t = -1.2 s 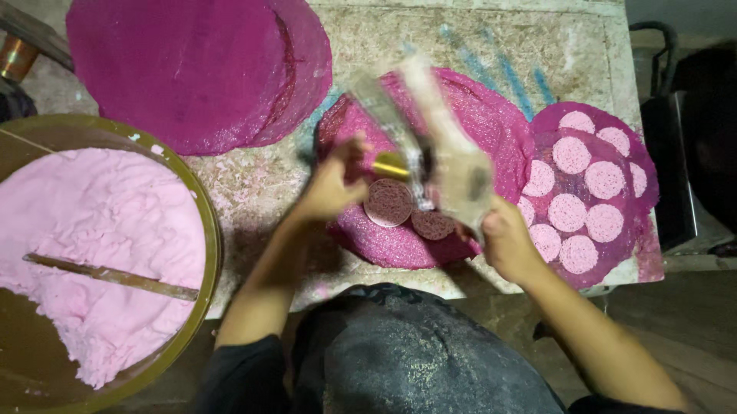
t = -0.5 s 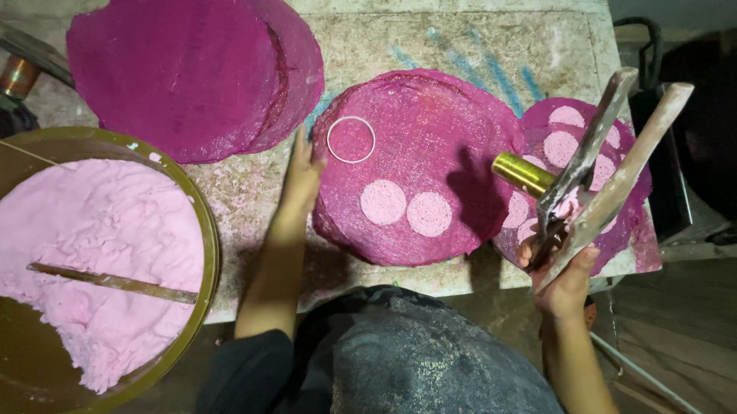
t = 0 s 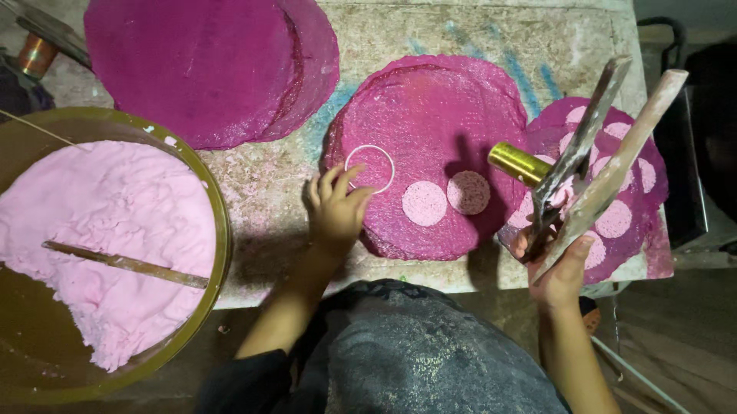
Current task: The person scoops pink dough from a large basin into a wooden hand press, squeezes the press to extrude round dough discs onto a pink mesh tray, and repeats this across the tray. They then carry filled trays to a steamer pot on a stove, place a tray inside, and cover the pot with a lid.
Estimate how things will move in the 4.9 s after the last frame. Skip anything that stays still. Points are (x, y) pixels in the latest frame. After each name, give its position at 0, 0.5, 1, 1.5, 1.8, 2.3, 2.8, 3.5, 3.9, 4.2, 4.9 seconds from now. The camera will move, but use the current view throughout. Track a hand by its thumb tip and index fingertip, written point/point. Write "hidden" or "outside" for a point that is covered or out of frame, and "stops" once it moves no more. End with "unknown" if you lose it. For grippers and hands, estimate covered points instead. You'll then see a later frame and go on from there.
wooden hand press with brass cylinder: (564, 193) (543, 196) (532, 189) (408, 200) (378, 171) (383, 165) (383, 172) (480, 371) (365, 351) (263, 333) (46, 252)
thin white ring mold: (368, 169) (360, 182) (364, 187) stops
left hand: (370, 197)/(371, 192) (355, 211)/(332, 182) (371, 214)/(347, 157) (303, 138)/(356, 118) (256, 131)/(295, 140) (274, 132)/(305, 143) (269, 135)/(304, 148) (478, 376)/(488, 352) (343, 364)/(346, 334) (252, 344)/(284, 314) (79, 257)/(8, 233)
right hand: (598, 243)/(539, 218) (571, 245)/(527, 220) (561, 239)/(517, 215) (465, 198)/(455, 231) (416, 174)/(429, 195) (413, 172)/(431, 169) (416, 173)/(426, 178) (561, 399)/(538, 329) (541, 399)/(524, 345) (328, 238)/(324, 246) (113, 255)/(73, 241)

